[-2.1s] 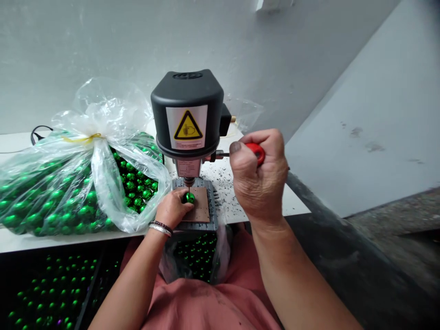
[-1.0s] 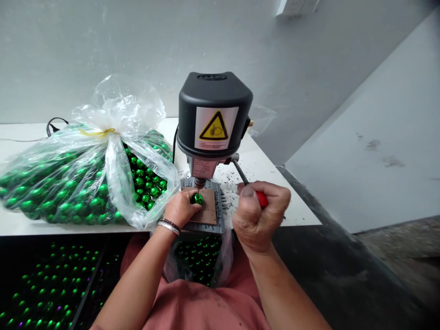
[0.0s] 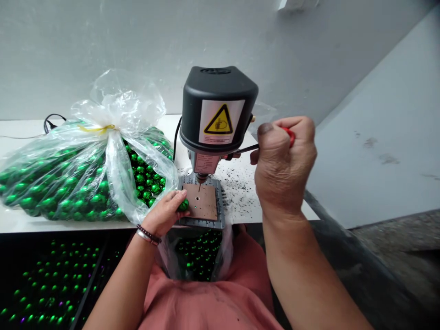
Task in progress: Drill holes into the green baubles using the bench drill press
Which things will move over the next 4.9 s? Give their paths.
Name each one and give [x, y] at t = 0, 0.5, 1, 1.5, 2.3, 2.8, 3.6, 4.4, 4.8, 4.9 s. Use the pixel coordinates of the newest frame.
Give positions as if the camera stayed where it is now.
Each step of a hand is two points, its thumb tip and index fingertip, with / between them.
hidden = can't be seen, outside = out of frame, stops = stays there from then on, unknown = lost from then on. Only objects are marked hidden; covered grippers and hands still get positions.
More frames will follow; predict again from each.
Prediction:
drill press feed lever with red knob: [285, 138] [284, 141] [285, 140] [277, 102] [280, 103] [267, 183] [254, 201] [283, 140] [283, 144] [283, 144]
shiny green bauble: [183, 204] [190, 197] [192, 194] [192, 195] [198, 195] [199, 196] [199, 196] hidden hidden hidden
left hand: [187, 194]/[188, 197] [194, 203]/[192, 192] [197, 195]/[196, 191] [196, 193]/[193, 187] [202, 201]/[201, 188] [201, 201]/[201, 189] [201, 201]/[200, 188] [156, 183]/[160, 178] [160, 192]/[159, 186] [160, 190]/[159, 184]
right hand: [264, 125]/[265, 136] [265, 128]/[267, 137] [266, 127]/[269, 138] [256, 89]/[269, 110] [263, 90]/[269, 112] [252, 178]/[255, 178] [242, 192]/[245, 190] [265, 127]/[264, 139] [266, 130]/[264, 140] [267, 131]/[264, 140]

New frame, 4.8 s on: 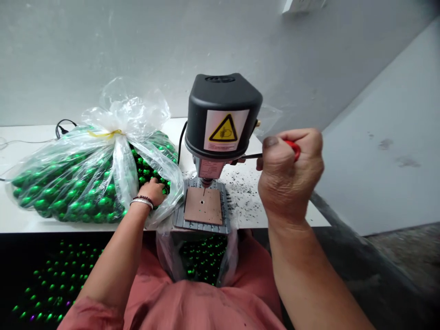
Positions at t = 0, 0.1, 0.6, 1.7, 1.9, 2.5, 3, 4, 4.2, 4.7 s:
drill press feed lever with red knob: [290, 150] [289, 151] [290, 152] [292, 153] [291, 151] [286, 109] [275, 192] [289, 153] stops
shiny green bauble: hidden hidden [176, 197] [200, 197] [201, 198] [203, 198] [203, 199] [201, 202] [202, 216] hidden
shiny green bauble: hidden hidden [175, 219] hidden hidden hidden hidden hidden hidden [194, 206]
left hand: [165, 195]/[164, 189] [165, 193]/[164, 187] [181, 199]/[185, 188] [204, 202]/[200, 194] [205, 202]/[201, 192] [206, 204]/[202, 200] [206, 204]/[203, 197] [204, 208]/[201, 199] [204, 223]/[203, 213] [199, 206]/[197, 200]
right hand: [272, 136]/[270, 146] [273, 137]/[270, 146] [272, 141]/[273, 148] [276, 139]/[275, 150] [275, 137]/[275, 149] [269, 94]/[276, 117] [257, 183]/[263, 185] [275, 143]/[272, 153] [277, 135]/[274, 147] [275, 139]/[274, 149]

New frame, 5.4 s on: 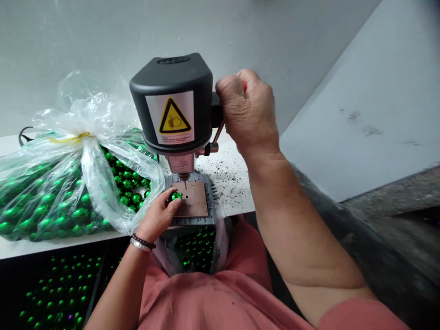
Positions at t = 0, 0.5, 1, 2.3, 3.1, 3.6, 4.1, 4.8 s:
drill press feed lever with red knob: [243, 89] [245, 90] [245, 91] [242, 179] [249, 115] [250, 117] [250, 118] [248, 122]
shiny green bauble: [176, 197] [182, 196] [185, 194] [188, 193] [187, 206] hidden hidden hidden
left hand: [180, 199]/[178, 190] [185, 200]/[180, 191] [187, 198]/[186, 186] [191, 198]/[189, 189] [189, 213]/[190, 198] [148, 194]/[150, 189] unknown
right hand: [222, 78]/[237, 101] [222, 74]/[238, 100] [223, 75]/[238, 100] [226, 175]/[229, 176] [230, 105]/[233, 123] [226, 105]/[231, 121] [225, 108]/[232, 120] [225, 110]/[232, 121]

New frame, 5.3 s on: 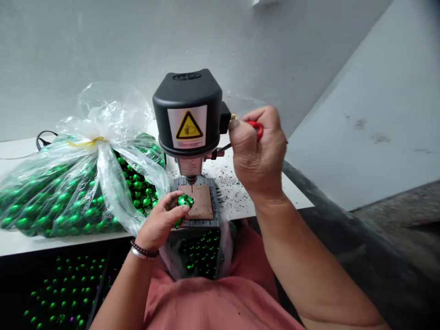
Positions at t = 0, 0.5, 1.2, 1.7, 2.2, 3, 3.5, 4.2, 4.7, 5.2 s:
drill press feed lever with red knob: [254, 130] [251, 104] [252, 105] [253, 107] [250, 173] [238, 198] [255, 136] [255, 142] [254, 143] [255, 146]
shiny green bauble: [185, 202] [188, 198] [191, 197] [194, 196] [193, 197] [193, 197] [192, 216] hidden hidden hidden
shiny green bauble: [177, 221] hidden hidden hidden hidden hidden hidden [181, 199] [188, 197] [194, 197]
left hand: [188, 205]/[184, 194] [190, 203]/[185, 191] [193, 200]/[190, 188] [196, 200]/[192, 190] [196, 201]/[193, 191] [195, 202]/[192, 190] [193, 223]/[194, 212] [185, 200]/[183, 193] [192, 200]/[188, 190] [197, 201]/[195, 189]
right hand: [235, 118]/[242, 132] [227, 94]/[243, 113] [227, 95]/[244, 114] [230, 96]/[243, 116] [232, 165]/[240, 170] [225, 190]/[229, 188] [234, 125]/[242, 136] [235, 131]/[241, 140] [235, 134]/[242, 141] [234, 138]/[243, 146]

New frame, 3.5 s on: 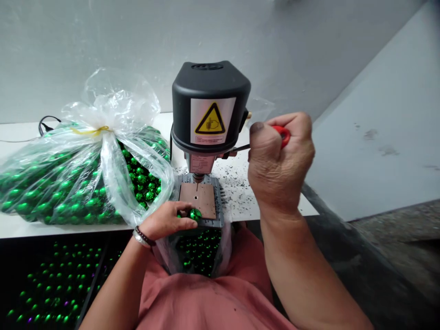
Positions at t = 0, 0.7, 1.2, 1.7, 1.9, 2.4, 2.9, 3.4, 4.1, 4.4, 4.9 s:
drill press feed lever with red knob: [280, 137] [280, 142] [279, 144] [280, 147] [274, 165] [263, 188] [253, 198] [278, 141] [278, 144] [278, 147] [276, 150]
shiny green bauble: hidden [186, 197] [192, 194] [198, 195] [197, 194] [198, 194] [197, 195] [193, 206] hidden hidden hidden
left hand: [196, 222]/[198, 210] [189, 198]/[188, 190] [196, 198]/[191, 188] [200, 200]/[199, 187] [200, 200]/[199, 187] [200, 200]/[198, 187] [200, 200]/[198, 186] [197, 215]/[196, 198] [160, 192]/[160, 185] [160, 192]/[163, 189] [159, 186]/[155, 179]
right hand: [258, 122]/[264, 135] [259, 129]/[263, 140] [258, 132]/[263, 141] [257, 136]/[265, 147] [251, 156]/[261, 162] [244, 180]/[250, 178] [236, 191]/[240, 189] [259, 125]/[262, 136] [257, 132]/[261, 139] [258, 136]/[261, 142] [256, 140]/[262, 143]

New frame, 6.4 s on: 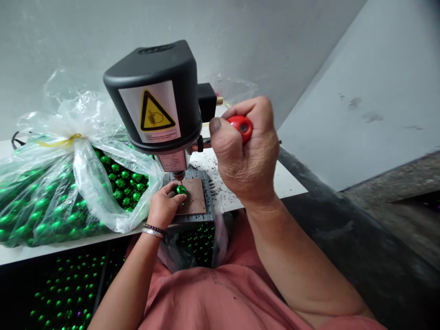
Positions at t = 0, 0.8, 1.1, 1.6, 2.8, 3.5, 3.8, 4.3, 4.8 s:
drill press feed lever with red knob: [239, 129] [239, 143] [234, 174] [232, 183] [240, 138] [239, 131] [239, 100] [235, 81] [235, 81]
shiny green bauble: hidden hidden hidden hidden [167, 203] [180, 192] [182, 192] [179, 190] [183, 191]
left hand: [185, 196]/[181, 186] [188, 195]/[182, 184] [189, 196]/[183, 184] [188, 196]/[183, 185] [168, 192]/[172, 193] [184, 196]/[181, 187] [185, 195]/[182, 185] [180, 192]/[181, 184] [183, 192]/[184, 184]
right hand: [217, 118]/[224, 128] [217, 135]/[225, 143] [215, 163]/[223, 168] [215, 178]/[219, 174] [218, 128]/[224, 137] [217, 117]/[228, 131] [213, 88]/[230, 109] [212, 67]/[228, 93] [213, 66]/[229, 92]

